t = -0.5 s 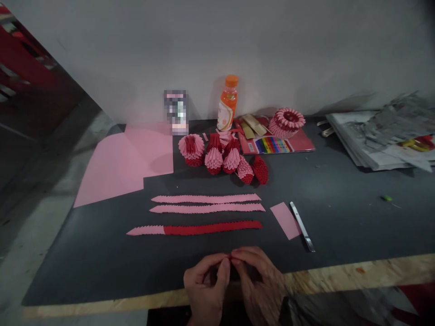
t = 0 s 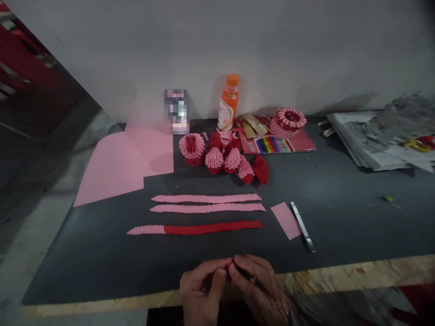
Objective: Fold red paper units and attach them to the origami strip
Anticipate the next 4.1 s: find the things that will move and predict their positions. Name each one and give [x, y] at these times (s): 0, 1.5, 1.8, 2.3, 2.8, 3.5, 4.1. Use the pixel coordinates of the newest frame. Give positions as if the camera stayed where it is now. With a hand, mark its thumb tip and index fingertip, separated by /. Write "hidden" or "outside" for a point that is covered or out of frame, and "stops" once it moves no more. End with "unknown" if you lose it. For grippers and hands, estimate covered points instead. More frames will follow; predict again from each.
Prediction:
small red folded paper unit: [230, 264] [241, 269] [242, 270] [243, 269] [254, 259] [266, 247] [254, 243]
red and pink origami strip: [196, 229] [196, 229] [196, 229] [196, 229] [196, 229] [184, 236] [183, 238]
left hand: [229, 270]/[229, 264] [246, 281]/[239, 274] [242, 271]/[245, 274] [232, 264]/[240, 269] [256, 268]/[265, 264] [240, 239]/[252, 243] [242, 243]/[248, 240]
right hand: [241, 279]/[232, 269] [247, 269]/[242, 269] stops

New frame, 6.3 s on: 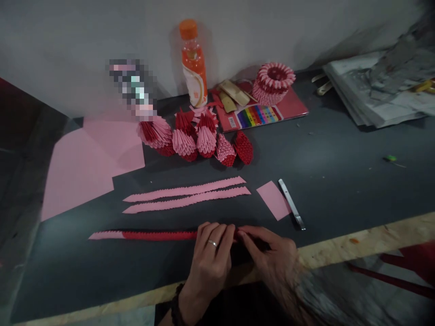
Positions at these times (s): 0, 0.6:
red and pink origami strip: [165, 235] [172, 226]
left hand: [226, 237]/[235, 228] [211, 242]/[216, 221]
right hand: [241, 232]/[236, 232] [273, 214]/[272, 204]

